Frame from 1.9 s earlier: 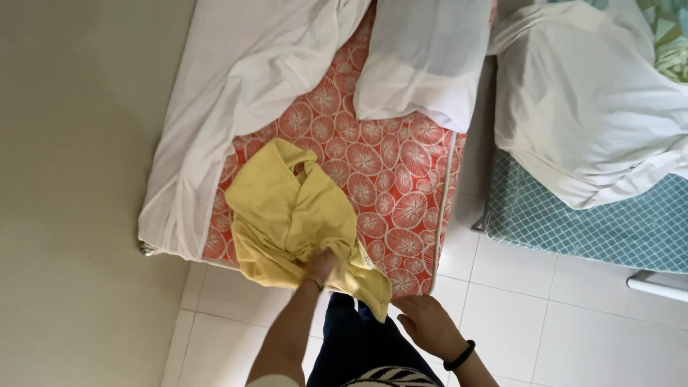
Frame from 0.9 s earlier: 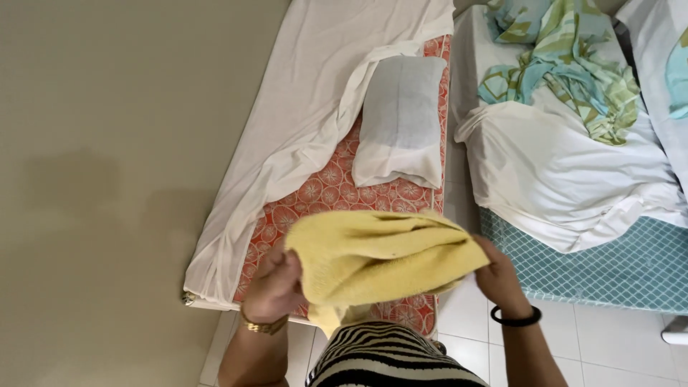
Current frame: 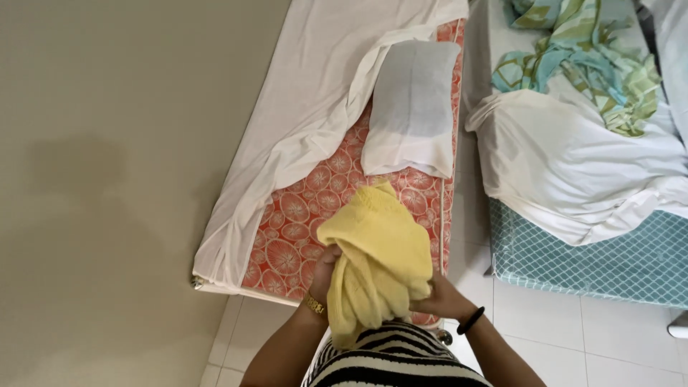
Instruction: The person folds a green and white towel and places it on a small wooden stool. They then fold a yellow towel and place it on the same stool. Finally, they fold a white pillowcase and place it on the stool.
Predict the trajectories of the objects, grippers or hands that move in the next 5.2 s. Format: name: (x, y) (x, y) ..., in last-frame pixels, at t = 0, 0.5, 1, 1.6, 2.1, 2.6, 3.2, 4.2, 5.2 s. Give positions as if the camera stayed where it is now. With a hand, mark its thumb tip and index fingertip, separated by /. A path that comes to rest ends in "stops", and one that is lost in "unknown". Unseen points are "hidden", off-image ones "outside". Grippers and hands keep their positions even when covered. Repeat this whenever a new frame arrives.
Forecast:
yellow towel: (374, 258) (386, 274) (391, 254) (398, 282) (408, 263) (352, 281) (367, 280) (334, 160) (340, 237)
left hand: (343, 243)/(369, 230) (350, 254)/(376, 252) (377, 279)/(391, 268) (389, 302)/(410, 273) (341, 354)/(374, 278) (283, 286)/(295, 250) (301, 289)/(317, 292) (126, 227)/(147, 188) (135, 216)/(126, 198)
right hand: (410, 301)/(410, 254) (400, 285)/(397, 284) (419, 278)/(410, 272) (406, 256)/(383, 252) (445, 223)/(450, 215) (444, 231)/(432, 233) (465, 270)/(459, 274) (540, 165)/(537, 173) (547, 202)/(548, 182)

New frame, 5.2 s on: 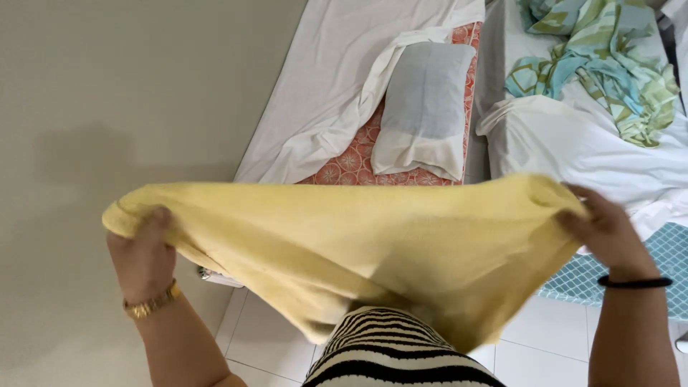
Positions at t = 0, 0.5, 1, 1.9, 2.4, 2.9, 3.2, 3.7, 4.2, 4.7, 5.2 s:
yellow towel: (360, 242) (379, 212) (385, 275) (476, 313) outside outside outside outside outside outside outside
left hand: (162, 212)/(153, 194) (151, 182)/(145, 177) (108, 293)/(111, 269) (452, 268)/(473, 266) (565, 360)/(588, 370) outside outside outside outside outside outside

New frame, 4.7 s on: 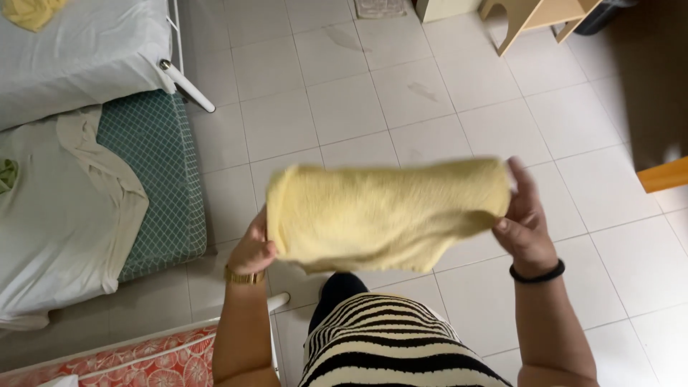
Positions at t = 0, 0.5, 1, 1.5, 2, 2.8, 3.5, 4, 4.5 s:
yellow towel: (385, 215) (369, 232) (378, 92) outside outside outside outside outside hidden
left hand: (290, 237)/(309, 204) (321, 236)/(329, 242) (319, 110)/(321, 109) outside outside outside outside outside outside
right hand: (483, 213)/(481, 180) (421, 237)/(419, 241) (439, 118)/(436, 118) outside outside outside outside outside outside

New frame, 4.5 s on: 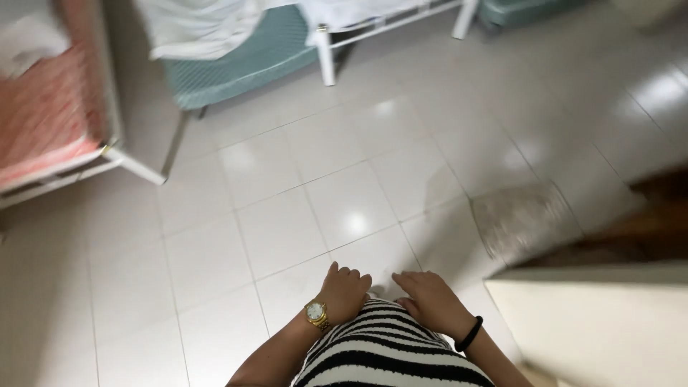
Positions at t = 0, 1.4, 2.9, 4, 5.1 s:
pillow in white pillowcase: (27, 32) (27, 32) (27, 32) outside outside
left hand: (365, 297)/(362, 286) (145, 127)/(141, 131) outside (45, 15)/(51, 41) outside
right hand: (401, 302)/(393, 277) (155, 100)/(141, 98) outside outside outside

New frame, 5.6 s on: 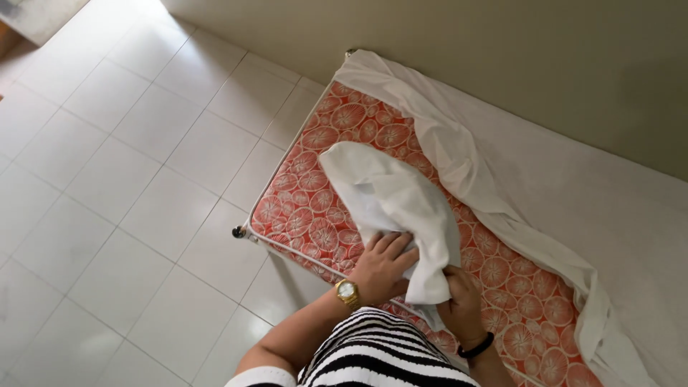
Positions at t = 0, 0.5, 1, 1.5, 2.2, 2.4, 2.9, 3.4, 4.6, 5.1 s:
pillow in white pillowcase: (398, 215) (330, 238) (96, 324) outside outside outside outside outside outside outside
left hand: (411, 282)/(419, 251) (331, 278)/(336, 258) (110, 344)/(95, 331) (17, 376)/outside outside outside outside outside outside outside
right hand: (435, 286)/(438, 273) (387, 285)/(389, 275) (147, 340)/(152, 324) (49, 312)/(49, 310) outside outside outside outside outside outside

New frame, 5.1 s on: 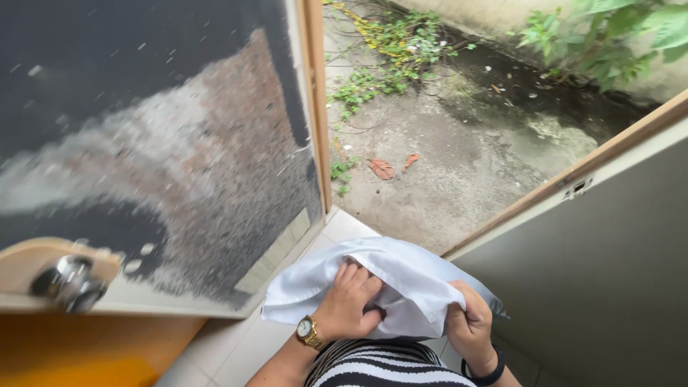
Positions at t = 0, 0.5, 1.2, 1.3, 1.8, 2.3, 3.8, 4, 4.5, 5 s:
pillow in white pillowcase: (385, 285) (374, 231) (381, 226) (376, 226) (368, 225) (381, 209) (397, 226) (386, 216) (368, 180) (346, 196)
left hand: (382, 316)/(381, 285) (394, 270)/(400, 260) (379, 237)/(388, 209) (369, 228)/(373, 201) (367, 264)/(376, 234) (386, 250)/(390, 250) (374, 214)/(375, 215) (379, 177)/(381, 180) (331, 88)/(337, 105) (297, 119)/(298, 139)
right hand: (449, 299)/(440, 295) (440, 272)/(432, 271) (439, 267)/(428, 262) (439, 268)/(427, 263) (437, 261)/(426, 258) (468, 254)/(460, 245) (499, 276)/(484, 253) (485, 253)/(472, 236) (444, 228)/(441, 223) (439, 237)/(431, 233)

